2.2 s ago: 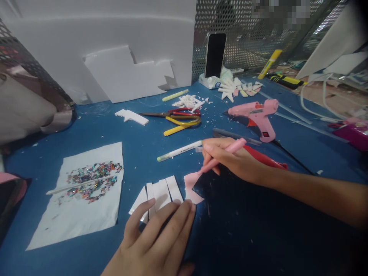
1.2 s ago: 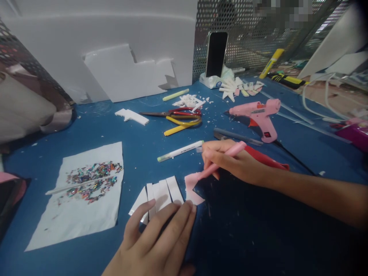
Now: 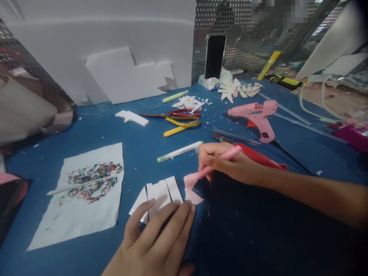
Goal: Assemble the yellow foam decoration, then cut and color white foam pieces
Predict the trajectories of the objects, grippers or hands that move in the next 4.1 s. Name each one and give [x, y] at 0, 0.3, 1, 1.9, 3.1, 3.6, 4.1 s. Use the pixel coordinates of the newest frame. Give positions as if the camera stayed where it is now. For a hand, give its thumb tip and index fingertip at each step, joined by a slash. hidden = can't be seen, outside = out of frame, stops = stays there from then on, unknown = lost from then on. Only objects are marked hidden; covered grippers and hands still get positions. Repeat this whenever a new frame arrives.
pink marker: [217, 163] [220, 169] [223, 174] [220, 173] [220, 177] [219, 174] [217, 178]
pink-colored notched foam piece: [191, 190] [191, 190] [187, 189] [188, 189] [191, 188] [182, 187] [182, 187]
white foam cut into strips: [157, 197] [157, 197] [157, 197] [157, 197] [157, 197] [139, 214] [138, 213]
left hand: [194, 251]/[194, 216] [195, 249]/[195, 215] [190, 239]/[192, 215] [189, 244]/[192, 217] [188, 241]/[194, 217] [190, 241]/[193, 217] [189, 238]/[193, 216]
right hand: [200, 161]/[206, 175] [200, 166]/[209, 178] [200, 170]/[213, 182] [204, 160]/[211, 180] [200, 164]/[210, 187] [201, 163]/[208, 186] [199, 169]/[208, 188]

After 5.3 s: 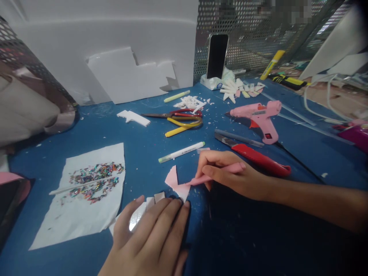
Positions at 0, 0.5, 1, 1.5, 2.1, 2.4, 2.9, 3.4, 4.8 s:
pink marker: [216, 175] [216, 175] [221, 178] [217, 176] [218, 177] [215, 173] [215, 171] [217, 173] [223, 179]
pink-colored notched foam piece: [177, 186] [186, 183] [186, 183] [186, 183] [186, 183] [186, 183] [186, 183] [177, 184] [187, 189]
right hand: [200, 169]/[203, 182] [201, 165]/[203, 182] [202, 165]/[208, 188] [201, 166]/[206, 188] [202, 164]/[207, 189] [202, 163]/[206, 188] [203, 162]/[206, 186] [203, 160]/[206, 185] [203, 166]/[210, 190]

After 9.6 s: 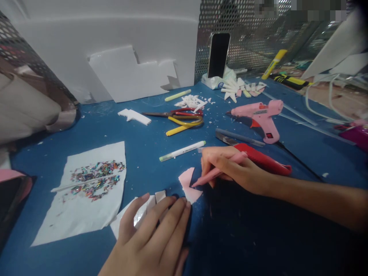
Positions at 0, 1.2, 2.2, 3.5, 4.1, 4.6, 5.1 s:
pink marker: [220, 170] [223, 170] [224, 177] [224, 173] [220, 177] [224, 176] [223, 175]
right hand: [206, 157]/[212, 184] [208, 151]/[212, 180] [205, 161]/[212, 188] [209, 158]/[214, 186] [202, 166]/[210, 185] stops

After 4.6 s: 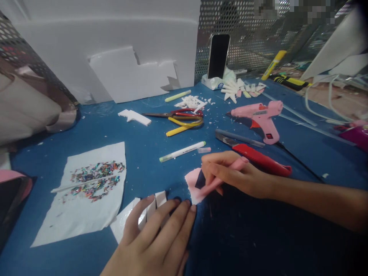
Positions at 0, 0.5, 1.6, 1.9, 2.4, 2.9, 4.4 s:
pink marker: [224, 177] [223, 175] [219, 171] [222, 175] [222, 179] [224, 183] [223, 179]

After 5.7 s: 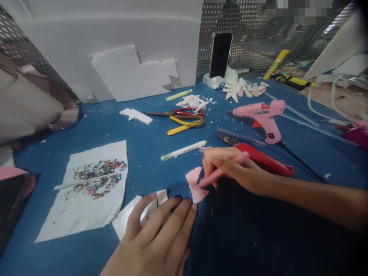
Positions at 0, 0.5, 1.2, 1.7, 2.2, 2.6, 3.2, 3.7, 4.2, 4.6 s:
pink marker: [223, 171] [226, 174] [223, 166] [226, 172] [224, 166] [222, 163] [221, 162] [222, 163] [221, 166] [220, 163]
right hand: [208, 158]/[210, 184] [210, 157]/[210, 184] [209, 154]/[209, 178] [210, 153]/[210, 179] [210, 151]/[209, 176] [209, 150]/[209, 174] stops

